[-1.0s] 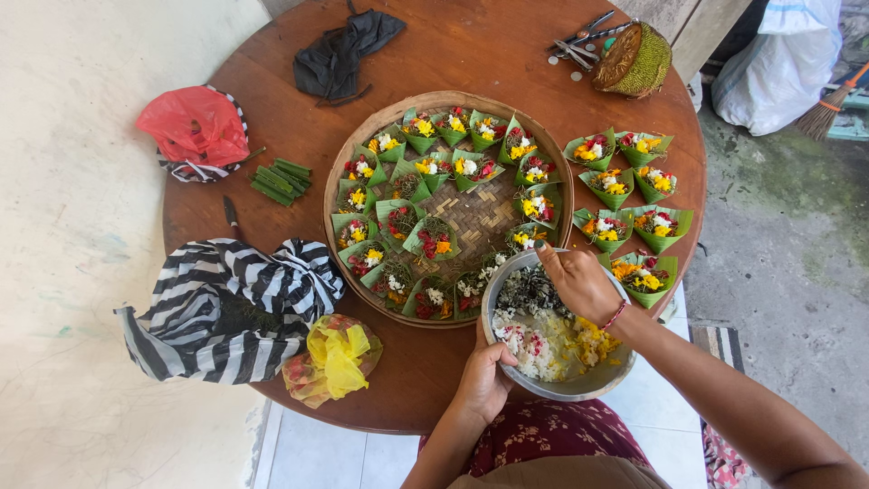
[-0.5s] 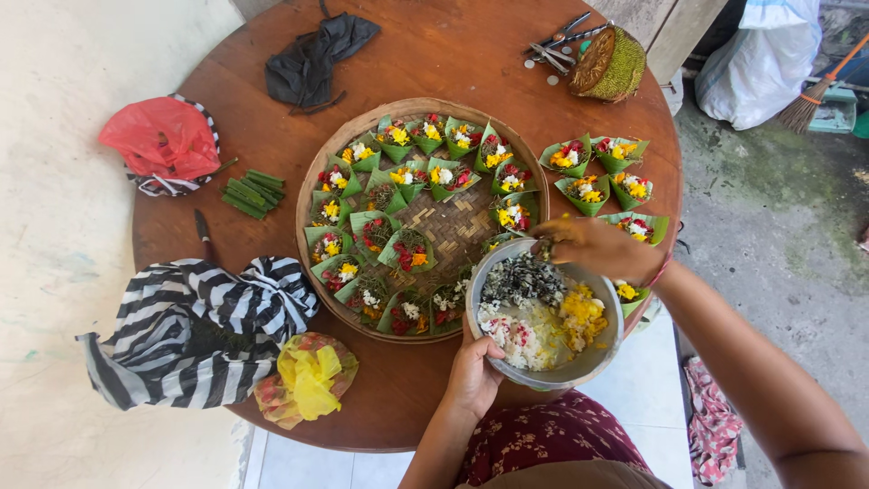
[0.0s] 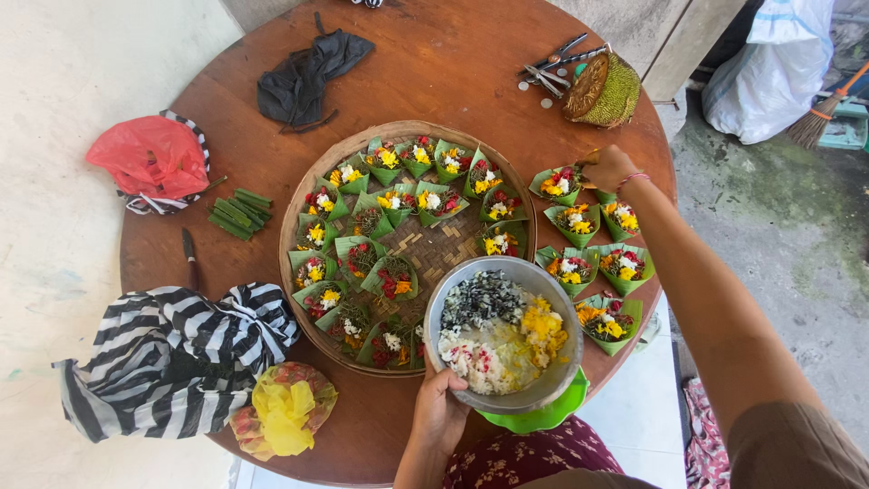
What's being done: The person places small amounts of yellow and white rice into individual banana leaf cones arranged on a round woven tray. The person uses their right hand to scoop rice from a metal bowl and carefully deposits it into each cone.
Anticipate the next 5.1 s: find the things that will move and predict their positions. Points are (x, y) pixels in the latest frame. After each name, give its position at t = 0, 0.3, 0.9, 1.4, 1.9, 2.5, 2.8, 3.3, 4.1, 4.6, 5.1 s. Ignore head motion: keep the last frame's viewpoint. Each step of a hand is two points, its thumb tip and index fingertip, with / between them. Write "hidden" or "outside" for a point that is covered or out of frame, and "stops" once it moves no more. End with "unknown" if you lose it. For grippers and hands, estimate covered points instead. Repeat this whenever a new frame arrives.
metal bowl of colored rice: (504, 334) (489, 329) (498, 338) (519, 354) (516, 362) (436, 327) (439, 330) (436, 330) (446, 340) (480, 370) (443, 381)
left hand: (460, 383)/(443, 337) (449, 379)/(436, 336) (455, 387)/(439, 339) (470, 401)/(456, 335) (462, 408)/(454, 344) (394, 383)/(388, 336) (396, 384)/(390, 337) (393, 382)/(392, 340) (404, 394)/(392, 341) (437, 425)/(420, 359) (402, 437)/(388, 373)
right hand: (586, 172)/(582, 165) (576, 179)/(582, 170) (571, 155)/(574, 162) (515, 329)/(513, 294) (544, 301)/(524, 295) (550, 328)/(540, 313) (550, 330)/(537, 318) (564, 319)/(551, 312) (557, 308)/(549, 298) (477, 348)/(475, 316) (439, 349)/(430, 324)

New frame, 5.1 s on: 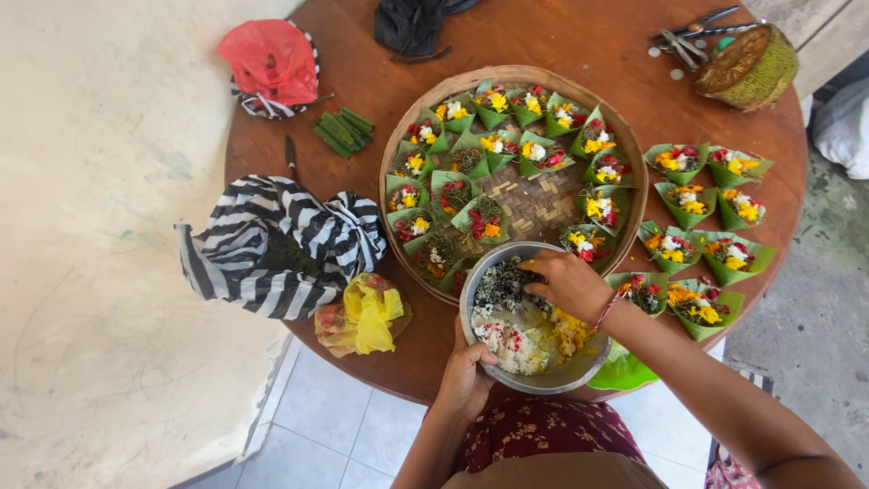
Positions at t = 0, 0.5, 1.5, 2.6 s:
metal bowl of colored rice: (535, 318) (487, 296) (464, 303) (468, 300)
left hand: (490, 357)/(478, 301) (448, 342)/(434, 298) (427, 350)/(411, 306) (430, 345)/(418, 302)
right hand: (529, 292)/(523, 268) (503, 249)/(488, 248) (479, 204)/(475, 194) (479, 206)/(482, 199)

